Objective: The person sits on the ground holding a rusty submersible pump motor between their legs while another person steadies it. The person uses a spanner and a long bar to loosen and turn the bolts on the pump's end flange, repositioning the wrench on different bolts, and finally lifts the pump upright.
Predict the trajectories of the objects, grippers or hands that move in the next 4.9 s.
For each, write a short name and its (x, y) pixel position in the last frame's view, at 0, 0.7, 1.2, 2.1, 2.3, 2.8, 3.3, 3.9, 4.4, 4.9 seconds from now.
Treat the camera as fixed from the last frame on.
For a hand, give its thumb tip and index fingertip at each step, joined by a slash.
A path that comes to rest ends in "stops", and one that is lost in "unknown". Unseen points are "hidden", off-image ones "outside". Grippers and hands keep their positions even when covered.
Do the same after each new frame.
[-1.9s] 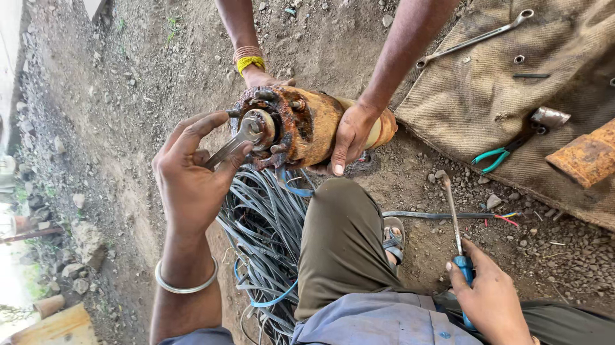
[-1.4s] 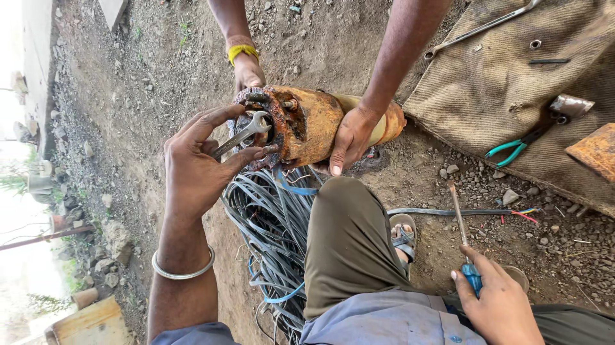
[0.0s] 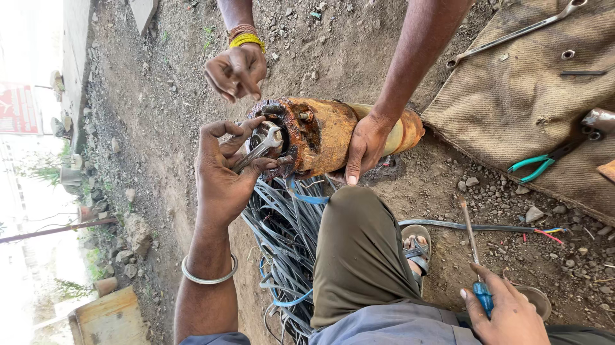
steel open-ended spanner: (254, 153) (218, 179) (164, 205) (163, 154) (174, 145) (168, 151) (108, 214) (147, 259) (207, 254) (322, 275)
long blue-handled screwdriver: (477, 266) (532, 249) (357, 236) (106, 79) (60, 91) (89, 96) (91, 80) (96, 128) (136, 203) (139, 22)
left hand: (267, 157)/(237, 130) (214, 198)/(224, 191) (166, 211)/(178, 209) (122, 132)/(173, 148) (131, 114)/(176, 137) (123, 125)/(177, 136) (63, 193)/(118, 199) (122, 256)/(161, 262) (193, 236)/(216, 253) (329, 251)/(324, 266)
right hand: (459, 289)/(475, 256) (521, 256)/(516, 236) (356, 256)/(339, 241) (95, 102)/(161, 110) (41, 129)/(132, 116) (45, 112)/(143, 115) (36, 64)/(133, 89) (84, 148)/(149, 156) (112, 227)/(177, 194) (117, 25)/(184, 54)

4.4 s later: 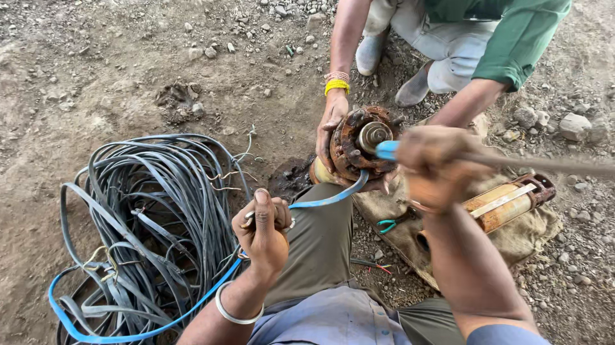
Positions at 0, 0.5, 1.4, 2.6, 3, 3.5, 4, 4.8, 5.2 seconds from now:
steel open-ended spanner: (267, 221) (328, 271) (339, 251) (330, 136) (337, 144) stops
long blue-handled screwdriver: (480, 159) (508, 74) (432, 67) (515, 180) (519, 185) (521, 185) (511, 186) (505, 190) (505, 191)
left hand: (261, 195)/(270, 223) (344, 249)/(332, 263) (341, 250)/(342, 271) (334, 140)/(335, 130) (338, 149)/(352, 134) (329, 152)/(323, 148) (322, 150)/(315, 145) (331, 155)/(320, 150) (333, 154)/(337, 149)
right hand: (493, 168)/(440, 161) (542, 86)/(482, 93) (457, 70)/(415, 90) (493, 178)/(480, 168) (490, 180)/(475, 168) (489, 174)/(475, 163) (480, 186)/(479, 172) (478, 183)/(473, 167) (466, 178)/(470, 168)

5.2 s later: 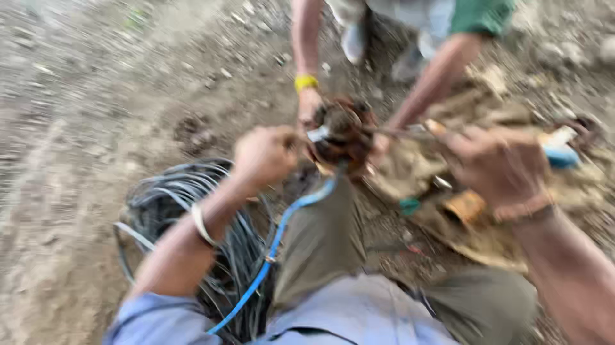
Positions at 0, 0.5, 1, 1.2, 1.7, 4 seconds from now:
steel open-ended spanner: (302, 139) (304, 139) (301, 139) (303, 139) (299, 141) (294, 180)
long blue-handled screwdriver: (473, 144) (480, 145) (460, 156) (466, 148) (477, 151) hidden
left hand: (300, 148)/(305, 143) (302, 144)/(296, 145) (306, 142)/(293, 149) (299, 144)/(291, 147) (297, 145)/(289, 142) (292, 179)/(268, 182)
right hand: (431, 140)/(435, 129) (440, 137)/(434, 128) (432, 151)/(430, 131) (437, 144)/(434, 131) (457, 155)/(441, 135) unknown

